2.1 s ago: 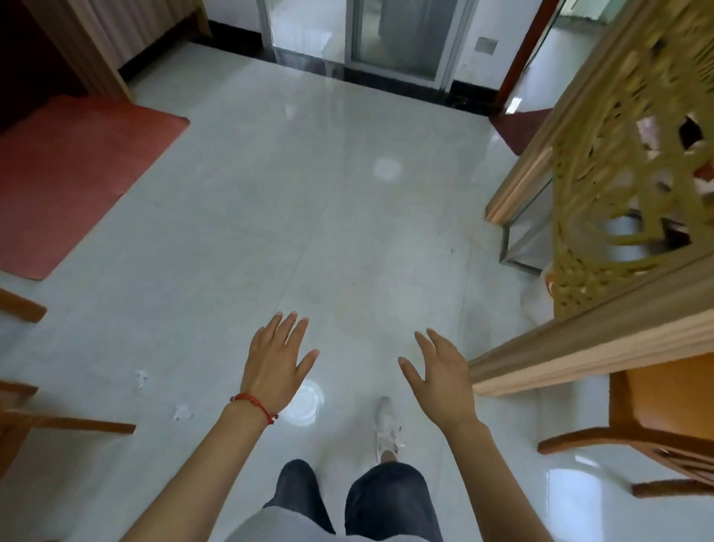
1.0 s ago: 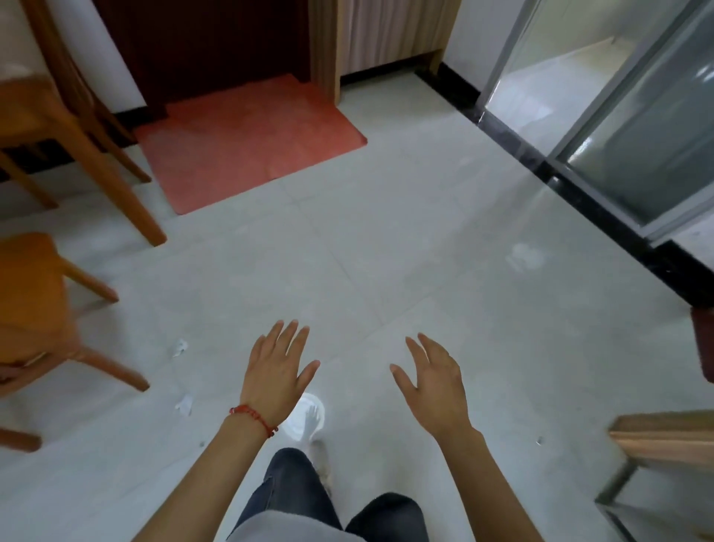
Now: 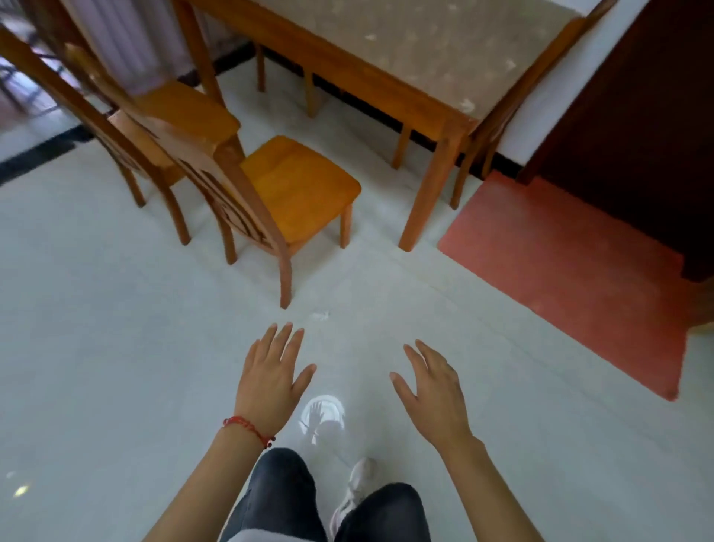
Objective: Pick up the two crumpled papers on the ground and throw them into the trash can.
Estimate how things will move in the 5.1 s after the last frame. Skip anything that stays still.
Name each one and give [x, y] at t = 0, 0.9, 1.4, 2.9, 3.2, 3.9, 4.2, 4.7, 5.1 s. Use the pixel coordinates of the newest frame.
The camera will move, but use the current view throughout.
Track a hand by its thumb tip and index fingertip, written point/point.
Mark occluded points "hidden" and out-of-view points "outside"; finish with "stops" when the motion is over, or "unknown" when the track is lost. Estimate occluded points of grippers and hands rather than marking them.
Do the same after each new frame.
small crumpled white paper: [277, 343] [277, 343] [277, 343] [280, 341] [289, 337] [291, 333] [288, 339] [261, 335] [209, 347]
larger crumpled white paper: [320, 316] [320, 316] [320, 316] [320, 316] [322, 313] [319, 318] [322, 327] [304, 317] [265, 309]
left hand: [314, 352]/[295, 345] [272, 292]/[255, 300] [297, 301]/[281, 307] [282, 339]/[280, 341] [292, 337]/[292, 337] [294, 332]/[293, 333] [291, 338]/[290, 339] [265, 335]/[263, 335] [216, 344]/[213, 345]
right hand: [392, 370]/[406, 342] [336, 290]/[340, 275] [337, 286]/[337, 275] [323, 313]/[322, 305] [321, 312]/[320, 305] [312, 318]/[314, 320] [313, 326]/[313, 327] [290, 317]/[287, 314] [246, 308]/[243, 306]

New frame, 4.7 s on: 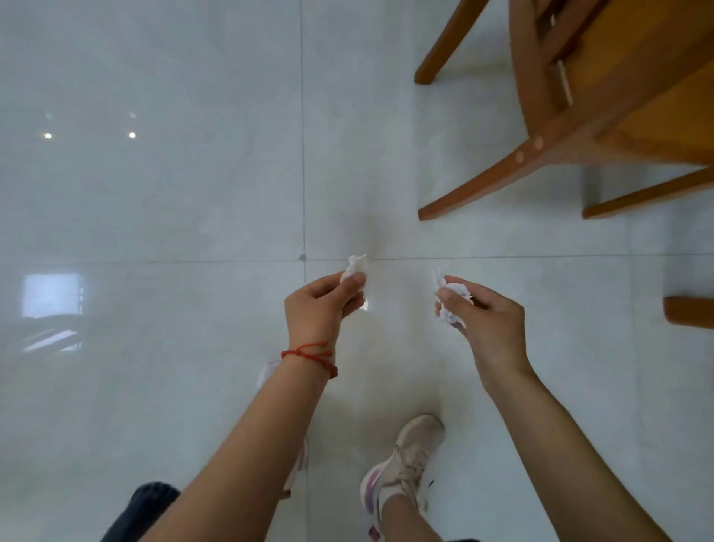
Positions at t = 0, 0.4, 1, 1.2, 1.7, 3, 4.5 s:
small crumpled white paper: [355, 267] [147, 257] hidden hidden hidden hidden outside
larger crumpled white paper: [452, 301] [436, 277] hidden hidden hidden hidden outside
left hand: [362, 276]/[359, 274] [140, 281]/[130, 271] unknown
right hand: [437, 290]/[438, 277] [395, 250]/[394, 220] unknown

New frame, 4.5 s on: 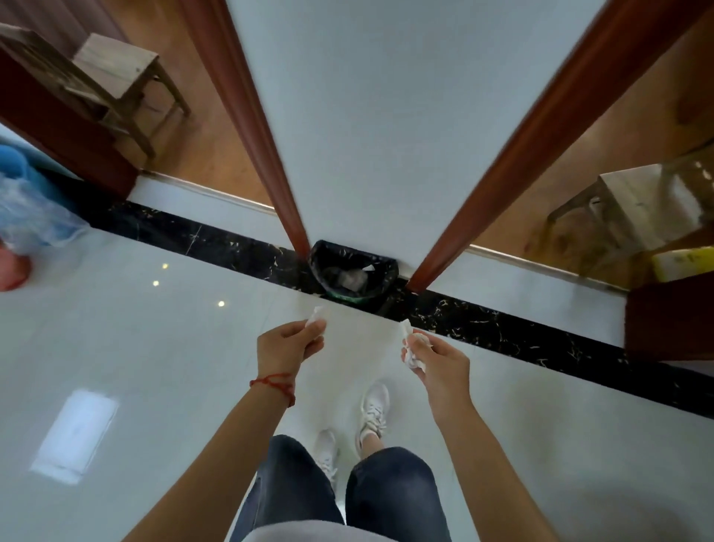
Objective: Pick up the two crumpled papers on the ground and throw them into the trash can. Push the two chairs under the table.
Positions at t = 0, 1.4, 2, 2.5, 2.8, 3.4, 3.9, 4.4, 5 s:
small crumpled white paper: [318, 316] [349, 265] [349, 265] [349, 265] [349, 265] hidden hidden hidden hidden
larger crumpled white paper: [414, 346] [400, 310] [361, 270] stops
left hand: [324, 320]/[321, 319] [342, 263]/[336, 265] [332, 278]/[325, 270] [334, 272]/[324, 255] [348, 258]/[333, 237] [401, 244]/[396, 209] [465, 282]/[472, 252] [529, 502]/[562, 465] outside
right hand: [405, 338]/[406, 332] [388, 283]/[387, 279] [364, 265]/[371, 271] [380, 268]/[391, 257] [408, 260]/[422, 245] [461, 275]/[481, 259] [542, 367]/[570, 367] outside outside

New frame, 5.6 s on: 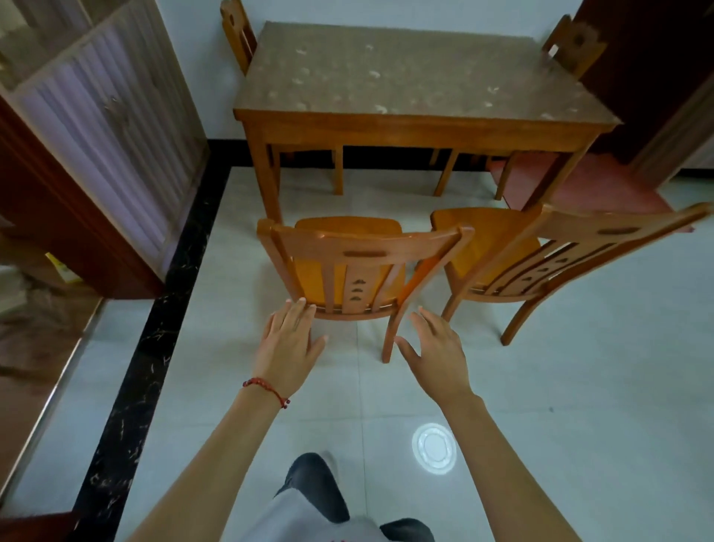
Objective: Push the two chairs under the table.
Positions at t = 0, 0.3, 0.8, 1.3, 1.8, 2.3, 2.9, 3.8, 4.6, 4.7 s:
wooden dining chair: [355, 272] [355, 272] [353, 279] [351, 282] [350, 276] [352, 258] [350, 226] [346, 198] [347, 188] [347, 189]
left hand: [324, 332]/[310, 303] [337, 283]/[322, 257] [322, 233]/[328, 248] [329, 228]/[327, 243] [321, 213]/[320, 229] [329, 191]/[329, 202] [331, 150]/[330, 157] [327, 104]/[326, 108] [330, 86]/[329, 87] [330, 86]/[329, 86]
right hand: [397, 338]/[413, 317] [404, 286]/[420, 274] [419, 237]/[415, 255] [406, 228]/[402, 242] [397, 215]/[393, 229] [402, 192]/[402, 203] [393, 151]/[391, 164] [378, 105]/[376, 117] [377, 87]/[376, 97] [378, 88]/[377, 99]

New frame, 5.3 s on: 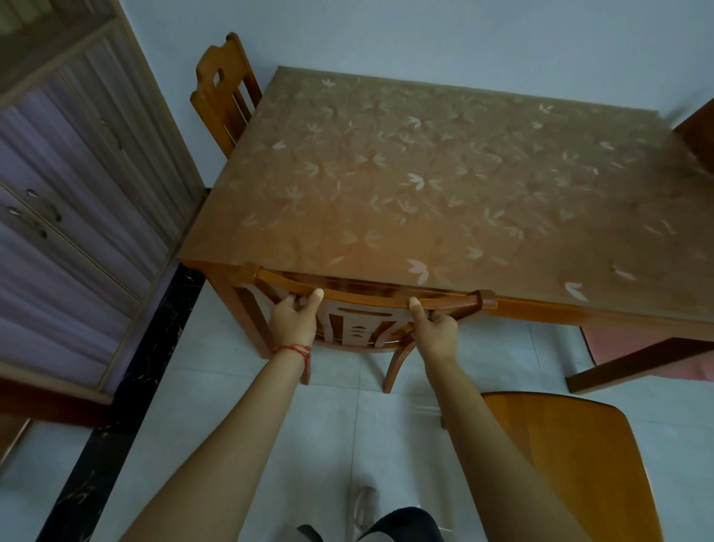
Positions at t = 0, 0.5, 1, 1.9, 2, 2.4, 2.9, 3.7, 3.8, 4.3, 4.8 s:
wooden dining chair: [575, 469] [575, 469] [575, 469] [575, 469] [575, 469] [575, 469] [575, 469] [575, 469] [575, 469] [575, 469] [570, 514]
left hand: [319, 288]/[318, 299] [312, 370]/[298, 343] [352, 494]/[347, 442] outside unknown
right hand: [412, 298]/[408, 317] [408, 382]/[424, 361] outside/[475, 521] unknown

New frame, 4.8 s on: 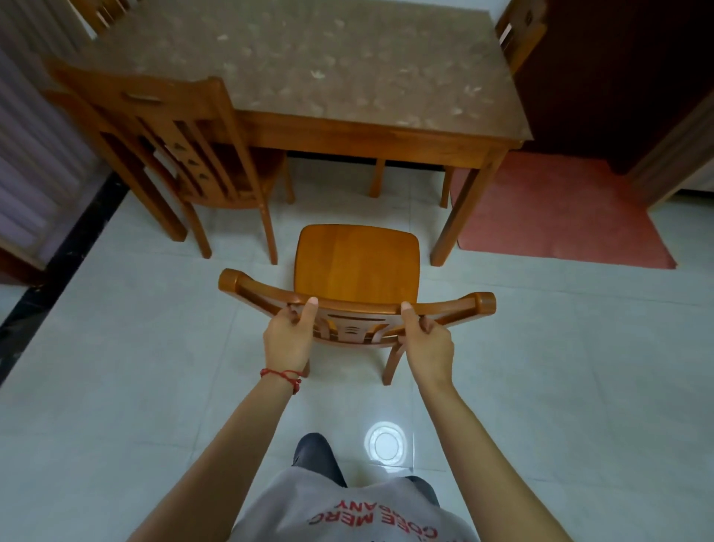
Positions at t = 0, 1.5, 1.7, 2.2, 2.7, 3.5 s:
wooden dining chair: [356, 296] [362, 236] [363, 224] [363, 203] [365, 194] [365, 193]
left hand: [312, 295]/[313, 323] [337, 173]/[333, 194] [337, 157]/[332, 172] [343, 115]/[341, 129] [344, 89]/[343, 103] [337, 107]/[336, 109]
right hand: [407, 301]/[396, 320] [404, 178]/[399, 187] [402, 159]/[396, 172] [399, 119]/[394, 126] [394, 95]/[390, 106] [396, 103]/[390, 119]

